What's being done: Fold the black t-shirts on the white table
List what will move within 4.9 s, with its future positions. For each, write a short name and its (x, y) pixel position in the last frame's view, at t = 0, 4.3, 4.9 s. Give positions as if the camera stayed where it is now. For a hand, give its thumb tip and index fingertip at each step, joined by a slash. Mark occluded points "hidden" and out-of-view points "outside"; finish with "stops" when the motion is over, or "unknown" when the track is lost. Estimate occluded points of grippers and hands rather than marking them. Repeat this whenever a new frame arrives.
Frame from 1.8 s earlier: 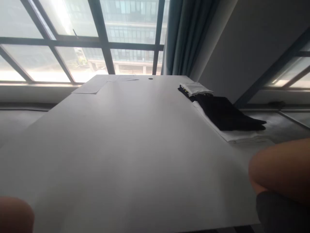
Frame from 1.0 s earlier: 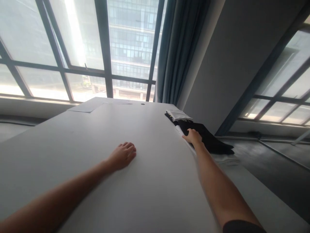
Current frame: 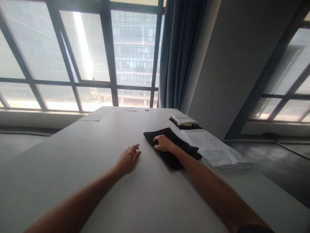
long black garment: (172, 148) (57, 164) (57, 164)
white garment: (213, 149) (213, 149) (165, 134)
left hand: (139, 150)/(139, 146) (90, 138)/(86, 135) (122, 145)/(122, 139)
right hand: (155, 147)/(153, 142) (189, 139)/(193, 134) (177, 118)/(176, 121)

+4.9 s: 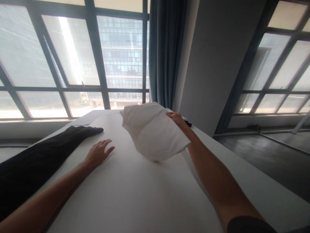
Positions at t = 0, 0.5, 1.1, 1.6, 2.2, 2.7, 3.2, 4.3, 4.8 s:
white garment: (154, 131) (148, 152) (121, 150) (124, 149) (128, 145) (135, 142) (135, 148) hidden hidden
left hand: (113, 146)/(112, 141) (134, 166)/(134, 151) (117, 141)/(117, 143) (118, 142)/(117, 145) (120, 144)/(119, 149) (107, 144)/(96, 152) (139, 134)/(135, 132) unknown
right hand: (164, 115)/(164, 119) (148, 134)/(147, 134) (125, 154)/(128, 147) (139, 129)/(142, 134) (137, 136)/(137, 140) (165, 135)/(166, 137) (170, 137)/(170, 138) (166, 137)/(170, 138) (166, 137)/(170, 138)

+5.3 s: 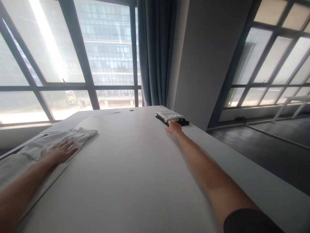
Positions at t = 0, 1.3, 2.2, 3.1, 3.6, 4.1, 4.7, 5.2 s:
white t-shirt: (170, 115) (164, 131) (119, 180) (111, 177) (112, 161) (108, 162) (97, 148) (93, 170)
left hand: (77, 145)/(74, 142) (86, 154)/(85, 156) unknown
right hand: (165, 128)/(168, 125) (164, 147)/(169, 143) (127, 128)/(133, 133) (129, 170)/(128, 162) (145, 151)/(144, 148) (143, 145)/(143, 139) (157, 134)/(155, 129) (149, 136)/(149, 135)

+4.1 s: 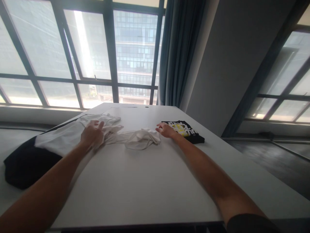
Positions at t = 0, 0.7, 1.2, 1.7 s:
white t-shirt: (131, 137) (127, 124) (124, 137) (122, 139)
right hand: (157, 130)/(157, 127) (169, 124)/(167, 121) (163, 125)/(163, 124) (166, 128)/(165, 129)

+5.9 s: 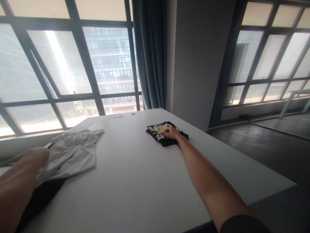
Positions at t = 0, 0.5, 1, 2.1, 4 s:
black t-shirt with yellow and white print: (164, 131) (161, 130) (140, 127) (126, 142) (132, 144)
right hand: (162, 133)/(164, 133) (160, 133)/(161, 133) (150, 111)/(146, 118) (149, 122)/(149, 120) (162, 136)/(159, 133)

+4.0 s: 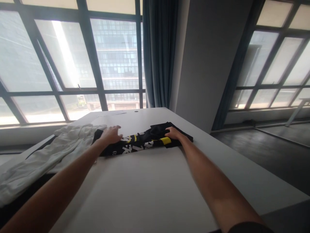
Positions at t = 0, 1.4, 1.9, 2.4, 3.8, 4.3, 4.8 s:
black t-shirt with yellow and white print: (136, 142) (70, 152) (59, 154) stops
plain black t-shirt: (172, 133) (172, 133) (170, 135) (169, 136) (140, 148) (127, 145) (122, 157)
left hand: (127, 136)/(124, 130) (74, 120)/(61, 114) unknown
right hand: (166, 136)/(163, 133) (170, 129)/(172, 129) (176, 134)/(179, 132) (177, 135)/(178, 129) (155, 142)/(155, 141) (154, 143)/(155, 141) (151, 141)/(149, 138)

